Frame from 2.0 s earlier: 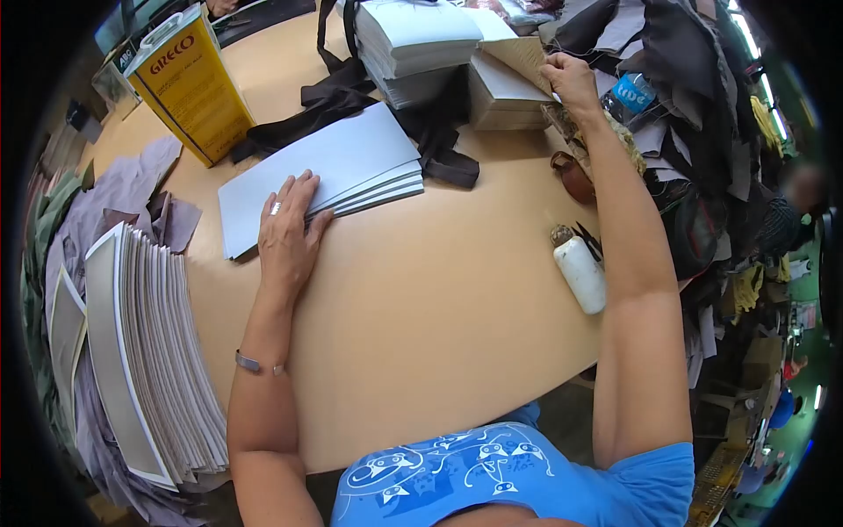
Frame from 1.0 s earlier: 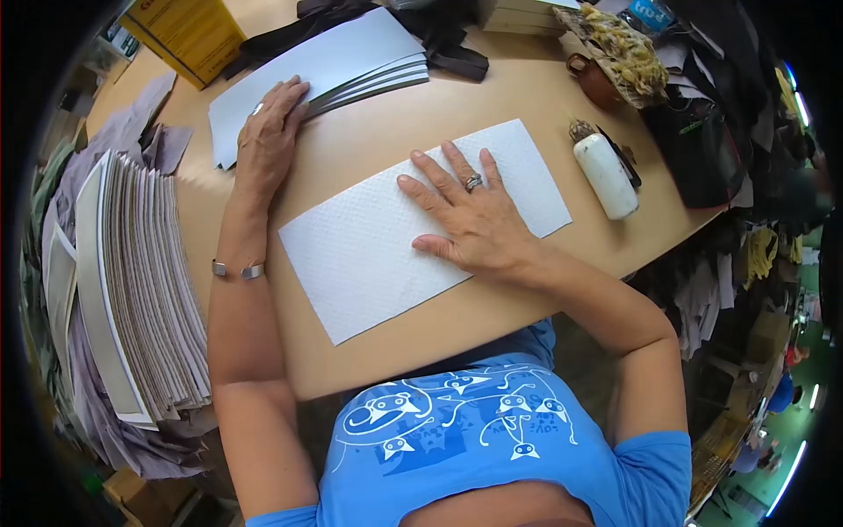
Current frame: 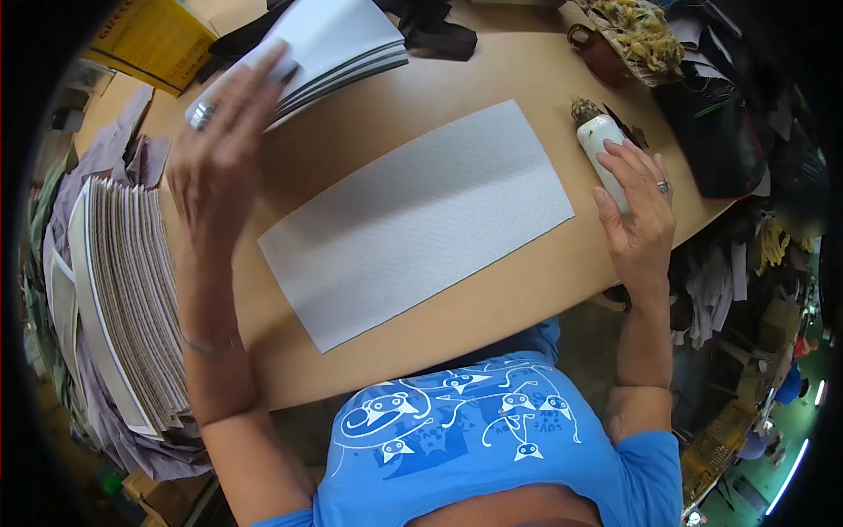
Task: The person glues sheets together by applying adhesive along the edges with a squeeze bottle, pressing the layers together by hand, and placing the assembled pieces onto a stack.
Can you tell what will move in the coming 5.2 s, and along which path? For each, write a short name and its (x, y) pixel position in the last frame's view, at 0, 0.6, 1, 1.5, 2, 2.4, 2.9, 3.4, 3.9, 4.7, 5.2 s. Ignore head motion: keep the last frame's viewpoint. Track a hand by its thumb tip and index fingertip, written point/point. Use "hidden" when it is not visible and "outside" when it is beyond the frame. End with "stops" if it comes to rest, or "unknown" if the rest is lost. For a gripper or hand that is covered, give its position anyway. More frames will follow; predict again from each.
grey panel with pale blue back: (300, 47) (420, 224) (422, 215) (422, 224) stops
white glue squeeze bottle: (607, 155) (607, 155) (620, 155) (636, 123) (612, 126) (613, 127) (616, 129) (615, 130) (618, 124) stops
left hand: (239, 118)/(282, 75) (413, 300)/(456, 273) (425, 297)/(462, 255) (415, 248)/(431, 194) (401, 213)/(402, 198) (400, 229)/(375, 139) (197, 266)/(175, 218) (191, 234)/(181, 205) (274, 229)/(276, 192) (255, 211)/(263, 196) (389, 268)/(400, 201)
right hand: (601, 192)/(605, 155) (563, 222)/(559, 171) (626, 178)/(649, 145) (683, 125)/(649, 112) (659, 127)/(630, 120) (659, 129)/(629, 120) (662, 134)/(635, 120) (661, 133)/(635, 117) (662, 123)/(643, 101) (668, 123)/(638, 110) (650, 125)/(648, 95)

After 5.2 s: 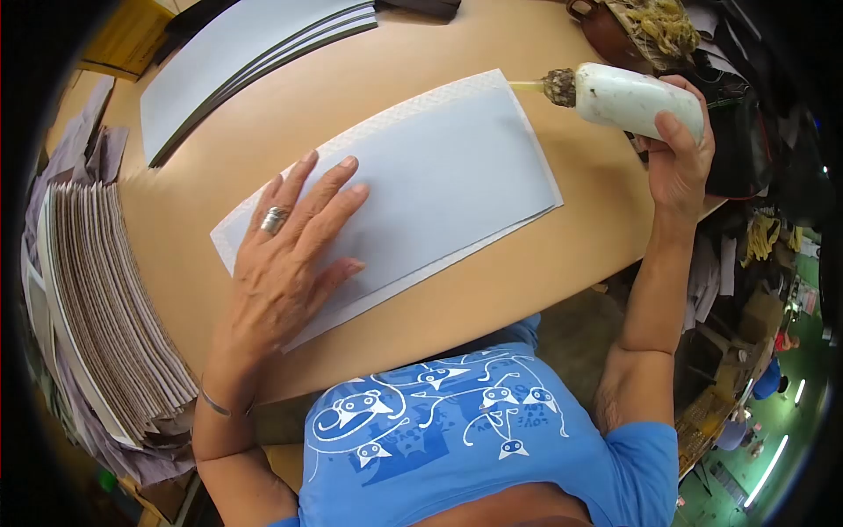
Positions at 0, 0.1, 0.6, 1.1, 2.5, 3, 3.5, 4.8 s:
white glue squeeze bottle: (632, 101) (633, 103) (618, 100) (633, 103) (616, 107) (628, 133) (612, 102) (639, 180)
left hand: (351, 262)/(360, 187) (355, 260)/(367, 176) (310, 231)/(332, 202) (276, 237)/(263, 192) (284, 245)/(276, 192) stops
right hand: (664, 113)/(663, 78) (662, 113)/(664, 77) (645, 111)/(654, 72) (660, 113)/(671, 79) (636, 124)/(652, 73) (649, 155)/(666, 98) (631, 117)/(649, 70) (649, 197)/(680, 152)

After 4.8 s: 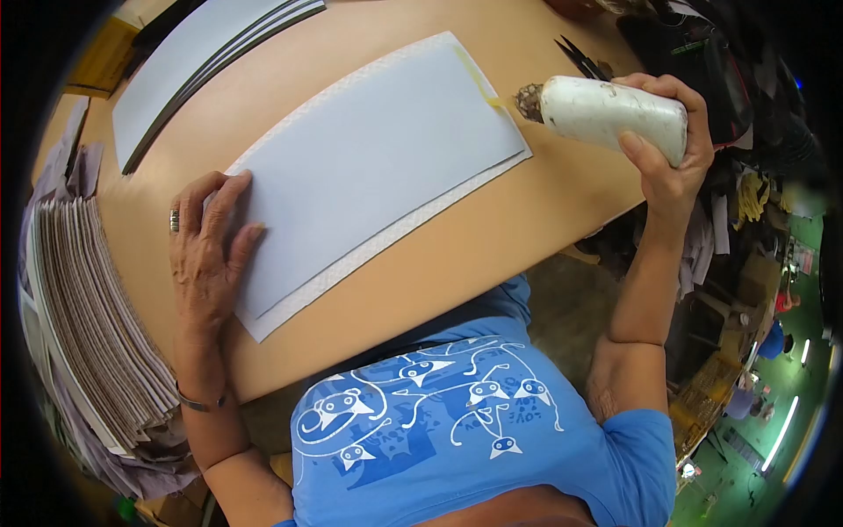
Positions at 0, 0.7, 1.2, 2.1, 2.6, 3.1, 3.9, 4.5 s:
white glue squeeze bottle: (609, 116) (622, 189) (580, 210) (447, 270) (359, 304) (386, 293) (614, 133) (575, 77)
left hand: (255, 226)/(240, 175) (251, 225)/(241, 175) (254, 206)/(249, 159) (245, 204)/(254, 177) (254, 198)/(243, 183) (253, 196)/(241, 182) (230, 204)/(232, 182) (228, 207)/(237, 180)
right hand: (622, 132)/(647, 83) (636, 211)/(673, 170) (584, 236)/(642, 196) (456, 303)/(504, 250) (375, 344)/(393, 291) (396, 344)/(431, 286) (649, 155)/(654, 127) (591, 81)/(624, 63)

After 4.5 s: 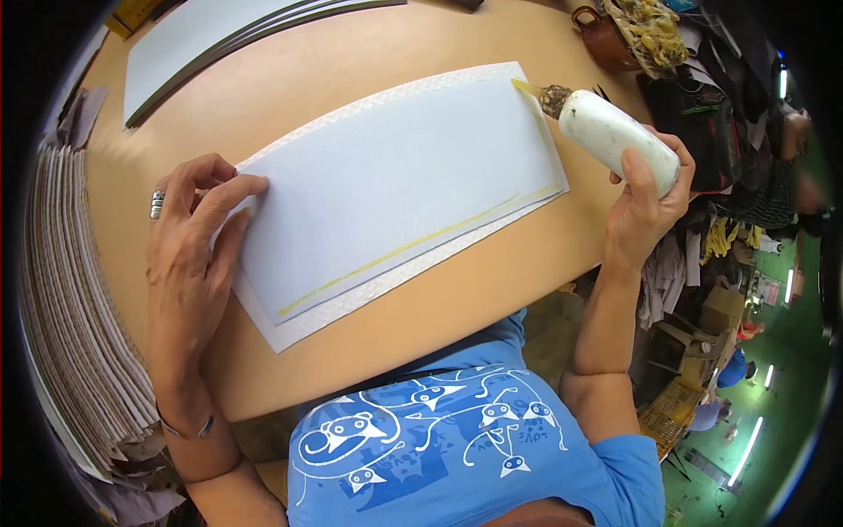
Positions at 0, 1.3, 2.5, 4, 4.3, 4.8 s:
white glue squeeze bottle: (614, 140) (542, 159) (305, 209) (334, 293) (351, 326) (409, 341)
left hand: (237, 216)/(253, 185) (217, 233)/(227, 207) (210, 204)/(202, 183) (200, 191)/(193, 185) (200, 191)/(193, 185) (200, 181)/(200, 170)
right hand: (631, 149)/(658, 134) (545, 180)/(608, 132) (325, 234)/(330, 136) (356, 338)/(370, 227) (364, 396)/(407, 284) (414, 389)/(465, 317)

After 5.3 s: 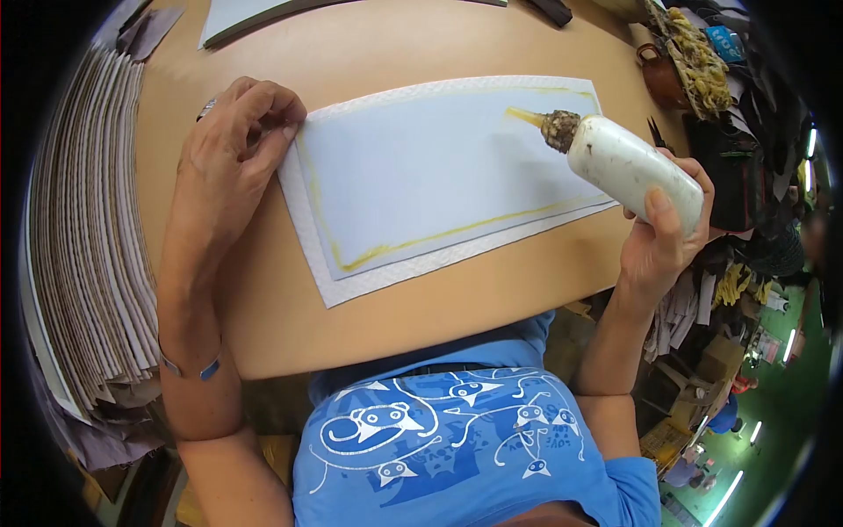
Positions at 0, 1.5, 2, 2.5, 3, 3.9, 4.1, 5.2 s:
grey panel with pale blue back: (456, 177) (456, 177) (456, 177) (456, 177) (456, 177) (456, 177) (456, 177) (438, 168)
white glue squeeze bottle: (630, 171) (618, 156) (476, 148) (545, 154) (583, 247) (683, 185) (667, 175) (682, 186)
left hand: (283, 124)/(286, 115) (290, 128)/(290, 119) (291, 125)/(291, 117) (294, 123)/(295, 115) (285, 128)/(285, 120) (275, 128)/(279, 110) (268, 134)/(274, 120) (266, 238)/(259, 226)
right hand: (659, 192)/(678, 157) (624, 175)/(674, 153) (513, 185)/(583, 110) (590, 177)/(625, 120) (580, 288)/(651, 234) (680, 205)/(698, 198) (656, 193)/(685, 187) (605, 197)/(621, 163)

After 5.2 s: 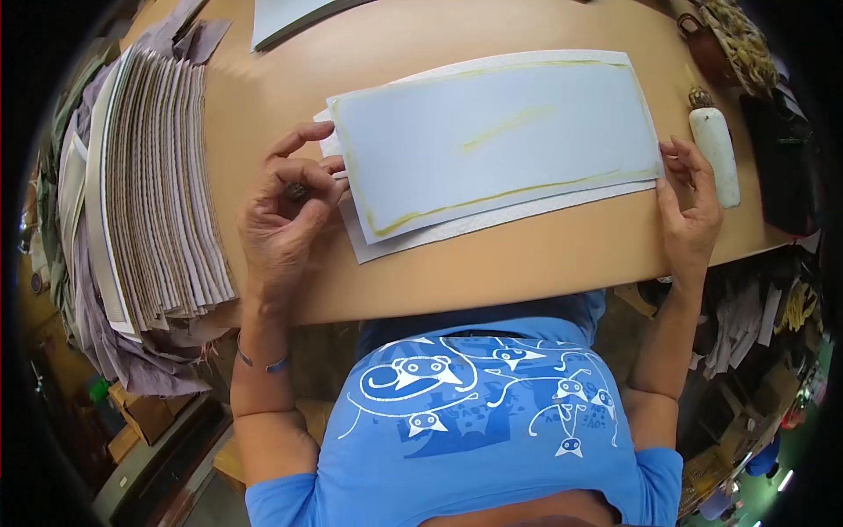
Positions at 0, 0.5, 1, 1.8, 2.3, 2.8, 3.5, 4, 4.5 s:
grey panel with pale blue back: (498, 142) (509, 137) (507, 130) (512, 140) (506, 144) (502, 149) (508, 172) (503, 172) (492, 166)
left hand: (333, 192)/(326, 179) (337, 184)/(337, 172) (313, 174)/(317, 163) (324, 162)/(318, 174) (337, 164)/(330, 177) (334, 160)/(323, 172) (329, 175)/(320, 190) (332, 175)/(326, 189) (330, 169)/(320, 185)
right hand: (661, 176)/(674, 139) (670, 178)/(676, 141) (673, 160)/(677, 138) (680, 91)/(673, 56) (651, 96)/(649, 67) (642, 96)/(641, 69) (651, 112)/(658, 86) (644, 111)/(652, 82) (634, 106)/(641, 75)

